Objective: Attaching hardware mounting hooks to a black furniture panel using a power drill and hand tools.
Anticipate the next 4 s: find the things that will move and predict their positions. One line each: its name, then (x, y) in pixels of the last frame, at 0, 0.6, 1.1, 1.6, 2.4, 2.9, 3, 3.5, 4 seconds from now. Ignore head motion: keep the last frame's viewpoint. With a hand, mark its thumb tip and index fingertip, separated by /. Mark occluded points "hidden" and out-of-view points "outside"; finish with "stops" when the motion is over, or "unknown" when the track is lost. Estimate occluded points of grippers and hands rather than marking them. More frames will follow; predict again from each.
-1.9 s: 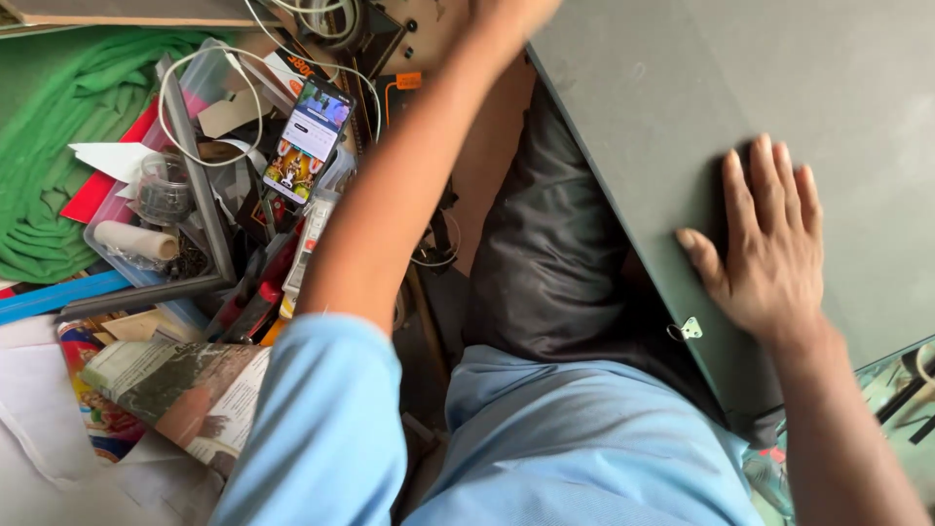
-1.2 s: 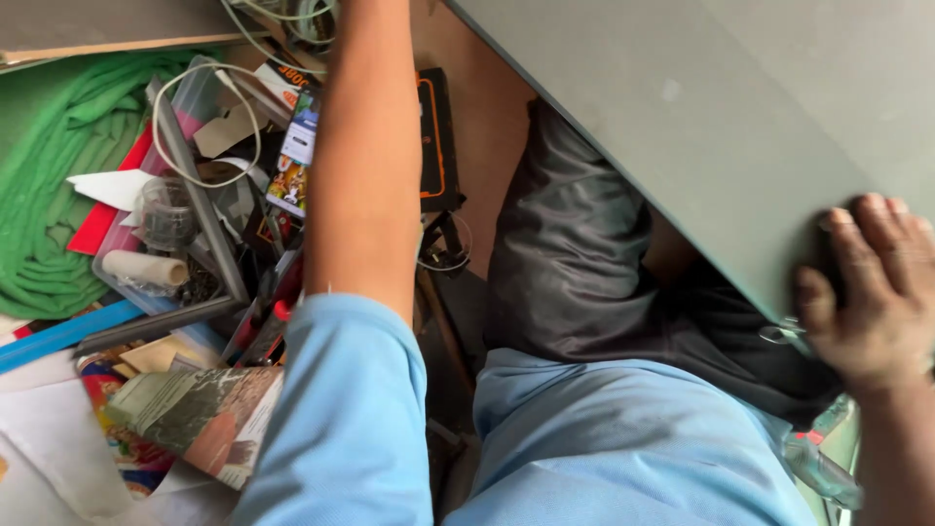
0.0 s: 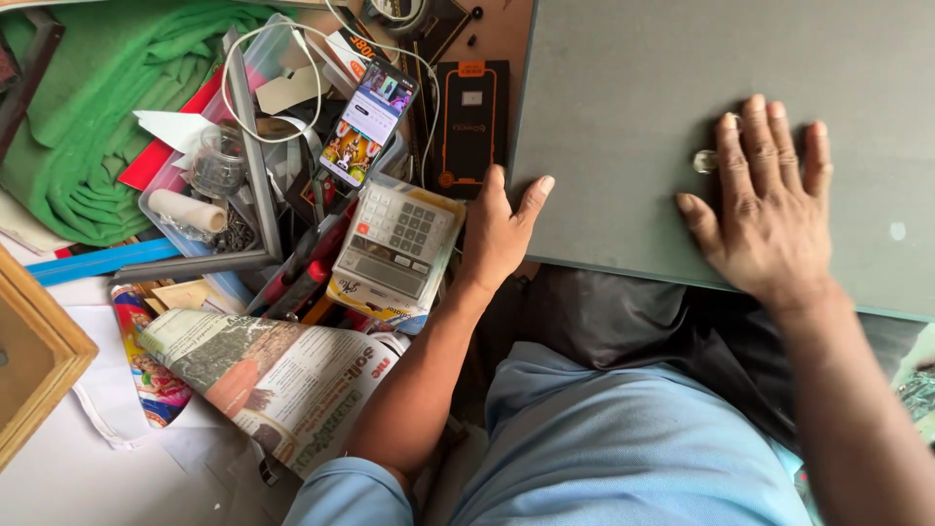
large dark grey panel: (730, 139) (734, 152) (779, 113) (842, 119) (837, 140) stops
metal ring hanger hook: hidden (739, 162) (726, 128) (783, 120) (772, 139) (775, 150) (780, 155) (679, 209) (664, 194)
metal ring hanger hook: (706, 161) (742, 113) stops
left hand: (547, 183)/(506, 177) (555, 221)/(564, 233) (541, 215)/(555, 203) (587, 194)/(570, 178) (640, 254)/(655, 158) (677, 261)/(667, 143) (680, 250)/(662, 143) (650, 192)/(667, 170) (652, 194)/(657, 187)
right hand: (686, 194)/(734, 118) (748, 165)/(745, 153) (736, 139)/(732, 124) (788, 130)/(799, 127) (775, 163)/(796, 136) (763, 165)/(797, 151) (767, 162)/(800, 157) (698, 198)/(699, 200) (677, 200)/(683, 196)

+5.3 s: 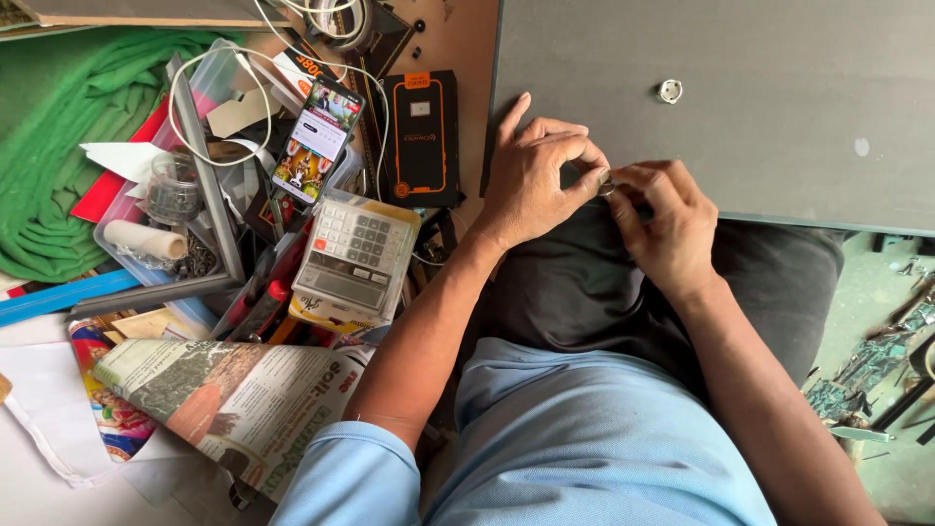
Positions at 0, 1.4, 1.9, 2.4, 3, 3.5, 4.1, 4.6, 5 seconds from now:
metal ring hanger hook: (606, 184) (622, 194) (622, 202) (631, 197) (623, 191) (635, 196) (631, 195) (606, 188) (611, 183)
small dark screw: hidden hidden hidden hidden hidden hidden (924, 416) (870, 362) (813, 305)
left hand: (605, 173)/(596, 175) (589, 207)/(606, 163) (598, 197)/(622, 186) (619, 213)/(616, 191) (616, 203)/(616, 191) (647, 200)/(624, 194) (641, 199)/(619, 194) (600, 197)/(594, 189) (601, 196)/(601, 183)
right hand: (609, 191)/(620, 173) (629, 213)/(625, 198) (625, 207)/(625, 199) (647, 224)/(642, 199) (761, 292)/(776, 263) (882, 450)/(886, 455) (906, 432)/(910, 421) (912, 425)/(912, 431) outside

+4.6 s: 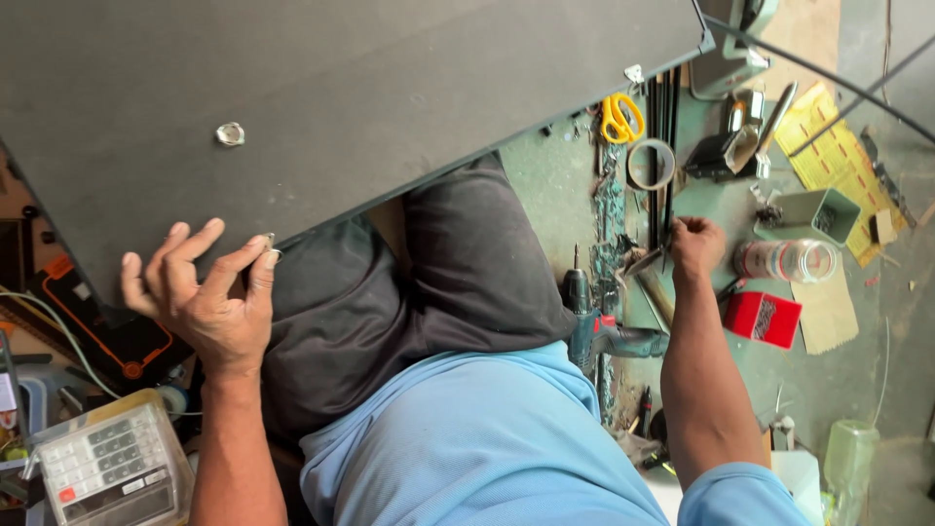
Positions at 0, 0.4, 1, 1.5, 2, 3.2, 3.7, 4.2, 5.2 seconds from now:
metal ring hanger hook: (272, 244) (262, 242) (254, 245) (249, 249) (242, 248) (259, 246) (247, 257) (249, 251) (240, 245)
wooden-handled hammer: (652, 289) (652, 289) (652, 289) (652, 289) (652, 289) (652, 289) (673, 267) (337, 244) (371, 139)
small dark screw: (594, 209) (509, 208) (297, 206) (242, 218) (231, 238) hidden hidden hidden hidden
left hand: (272, 255)/(264, 251) (267, 256)/(250, 250) (264, 257)/(246, 247) (259, 257)/(240, 249) (264, 258)/(238, 246) (252, 236)/(255, 236) (247, 244)/(244, 242) (248, 239)/(248, 235) (250, 240)/(241, 234)
right hand: (674, 218)/(679, 221) (680, 196)/(688, 192) (304, 207)/(297, 202) (244, 220)/(244, 211) (242, 242)/(228, 228) (645, 273)/(657, 238) (666, 270)/(675, 256) (410, 263)/(396, 231) (393, 224)/(367, 187)

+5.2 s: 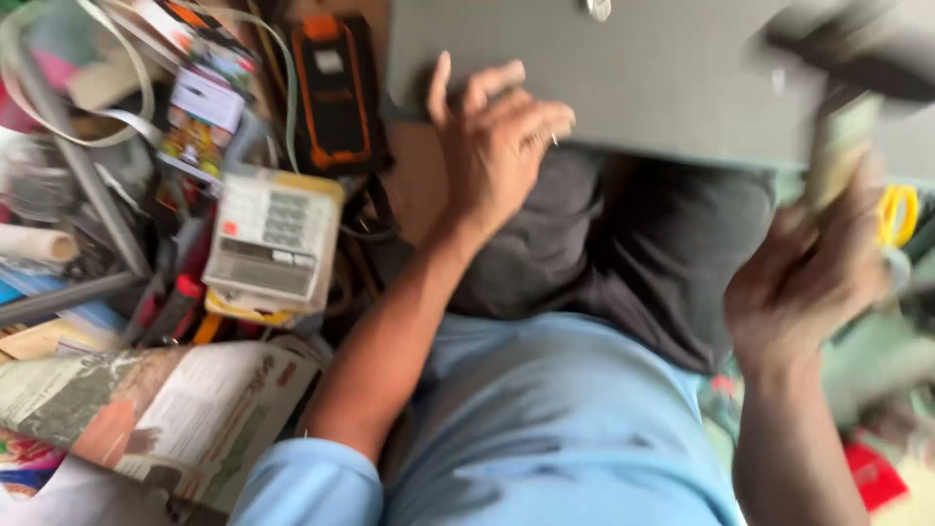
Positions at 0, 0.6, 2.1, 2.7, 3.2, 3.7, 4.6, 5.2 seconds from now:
metal ring hanger hook: (555, 136) (558, 144) (554, 133) (564, 146) (582, 145) (571, 142) (561, 140) (556, 140)
wooden-handled hammer: (840, 131) (759, 97) (785, 133) stops
left hand: (567, 137)/(567, 127) (555, 154)/(545, 143) (542, 149)/(540, 146) (552, 150)/(550, 156) (578, 152)/(572, 148) (570, 150)/(561, 147) (565, 150)/(555, 144) (560, 147)/(546, 148)
right hand: (741, 216)/(764, 169) (762, 162)/(779, 130) (856, 369)/(872, 371) outside unknown

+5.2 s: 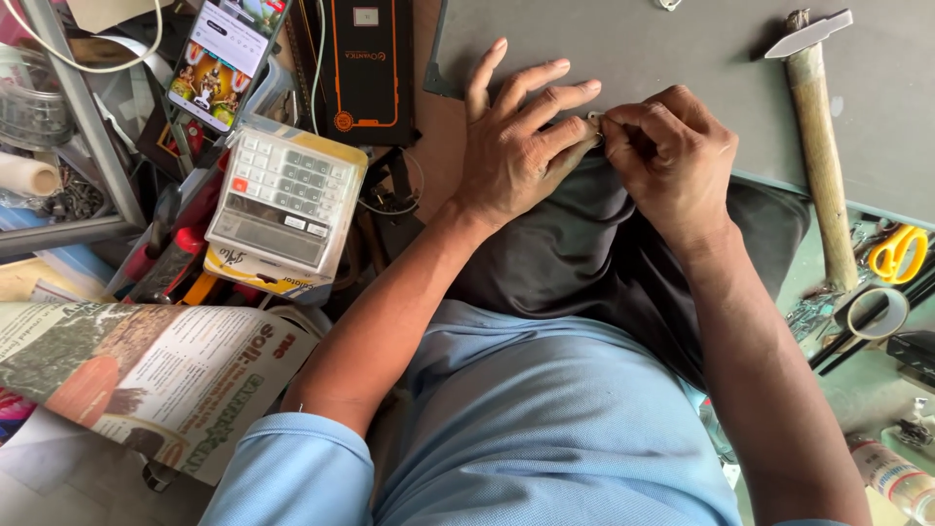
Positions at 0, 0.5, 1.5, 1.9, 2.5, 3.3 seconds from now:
metal ring hanger hook: (595, 126) (596, 127) (603, 123) (597, 123) (597, 129) (619, 123)
wooden-handled hammer: (818, 139) (818, 139) (764, 172) (669, 157) (839, 143) (868, 197)
right hand: (605, 122)/(613, 122) (609, 122)/(617, 114) (732, 235)/(757, 195) (689, 215)/(700, 166) (816, 215)/(854, 178) (733, 451)/(757, 408)

